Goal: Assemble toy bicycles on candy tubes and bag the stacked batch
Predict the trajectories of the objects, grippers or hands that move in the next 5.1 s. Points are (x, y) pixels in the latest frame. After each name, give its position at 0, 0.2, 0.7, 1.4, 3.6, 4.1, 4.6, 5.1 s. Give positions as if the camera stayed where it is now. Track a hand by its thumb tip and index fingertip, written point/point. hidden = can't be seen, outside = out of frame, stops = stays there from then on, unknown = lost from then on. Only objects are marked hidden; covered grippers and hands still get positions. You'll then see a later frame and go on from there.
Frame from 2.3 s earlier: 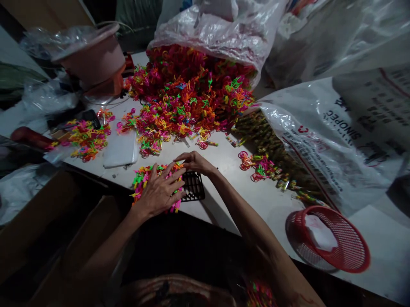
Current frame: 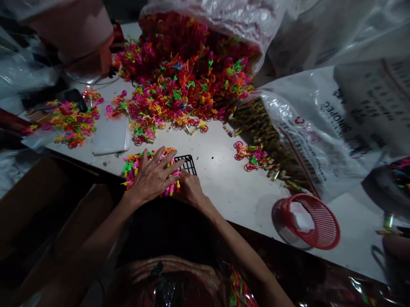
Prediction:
yellow toy bicycle with pink and red wheels: (198, 126) (198, 126) (202, 143) (201, 154) (204, 149) stops
pink toy bicycle: hidden hidden hidden hidden (208, 168) (188, 172) (188, 176) (180, 183)
left hand: (177, 175)/(184, 162) (174, 175)/(183, 166) (179, 175)/(185, 173) (179, 174)/(182, 173) (179, 173)/(183, 156) stops
right hand: (177, 187)/(175, 183) (189, 159)/(186, 159) (204, 149)/(204, 145) (194, 162)/(200, 159) (192, 172)/(197, 172) (180, 176)/(185, 180) (181, 181)/(183, 185) (181, 179)/(179, 180)

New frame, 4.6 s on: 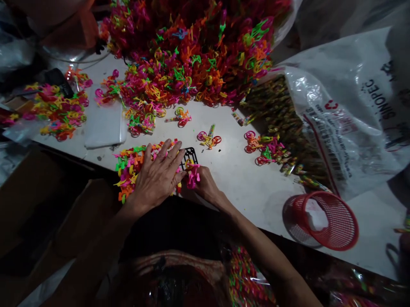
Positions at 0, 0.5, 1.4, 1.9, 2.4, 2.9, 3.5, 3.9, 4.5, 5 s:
pink toy bicycle: (193, 175) (184, 181) (180, 183) (213, 163) (205, 152) (202, 150) (202, 150) (202, 150) (200, 154) (202, 161)
left hand: (185, 171)/(188, 149) (185, 170)/(188, 149) (183, 170)/(186, 163) (180, 170)/(186, 155) stops
right hand: (185, 178)/(186, 182) (184, 175)/(182, 176) (194, 167)/(189, 164) (202, 172)/(202, 174) (207, 167)/(207, 165) (178, 180)/(179, 178) (187, 170)/(183, 170) (185, 170)/(183, 169) (196, 154)/(198, 160) (202, 170)/(204, 168)

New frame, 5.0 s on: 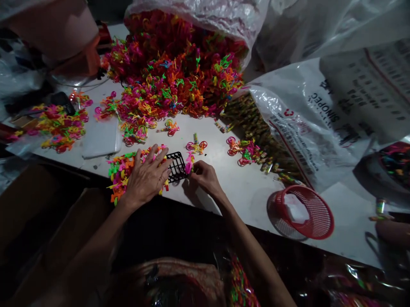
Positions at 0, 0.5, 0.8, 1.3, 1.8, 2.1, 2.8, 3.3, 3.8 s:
yellow toy bicycle with pink and red wheels: (196, 147) (196, 147) (196, 147) (196, 147) (196, 147) (187, 153) (184, 154) hidden hidden
pink toy bicycle: (189, 164) (183, 169) (174, 175) (169, 185) (169, 185) (169, 185) (169, 185) hidden hidden
left hand: (169, 170)/(174, 162) (169, 170)/(174, 160) (170, 170)/(174, 151) (169, 177)/(177, 167) (167, 168)/(171, 154) (167, 168)/(171, 155) (167, 168)/(172, 155) (171, 169)/(178, 152) (161, 172)/(165, 156)
right hand: (190, 172)/(191, 171) (172, 175)/(176, 179) (171, 180)/(171, 180) (179, 177)/(175, 171) (200, 148)/(199, 145) (193, 151)/(191, 152) (176, 161)/(178, 161) (174, 164)/(169, 162) (132, 142)/(129, 132)

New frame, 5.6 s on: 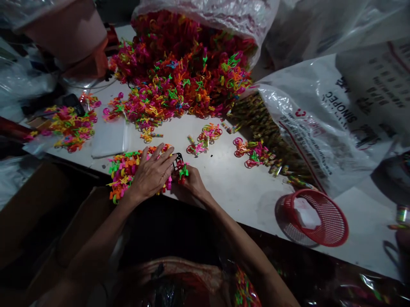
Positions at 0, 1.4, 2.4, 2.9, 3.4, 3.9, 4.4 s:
yellow and pink toy bicycle: (206, 138) (206, 138) (206, 138) (198, 145) (187, 169) (175, 180) hidden

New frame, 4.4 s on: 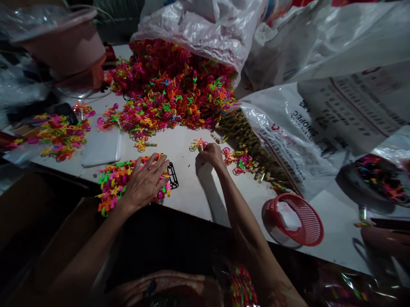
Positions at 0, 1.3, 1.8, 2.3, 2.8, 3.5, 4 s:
yellow and orange toy bicycle: (141, 144) (140, 143) (185, 157) (188, 168) (178, 181) (174, 186) (174, 186)
right hand: (198, 151)/(200, 153) (156, 144)/(154, 144) (188, 167)/(189, 167) (181, 178)/(185, 178) (173, 187)/(173, 188) (150, 134)/(153, 132) (189, 166)/(190, 167)

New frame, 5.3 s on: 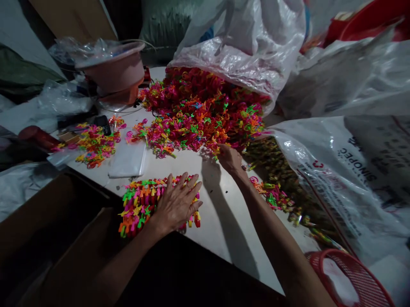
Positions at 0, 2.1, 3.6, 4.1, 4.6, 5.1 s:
green and magenta toy bicycle: (211, 152) (207, 205) hidden hidden hidden hidden
left hand: (200, 201)/(202, 184) (197, 200)/(200, 184) (143, 161)/(143, 157) (150, 162)/(146, 156) (146, 160)/(144, 155) (124, 129)/(128, 133)
right hand: (217, 154)/(214, 146) (197, 211)/(201, 186) (260, 263)/(257, 248) unknown

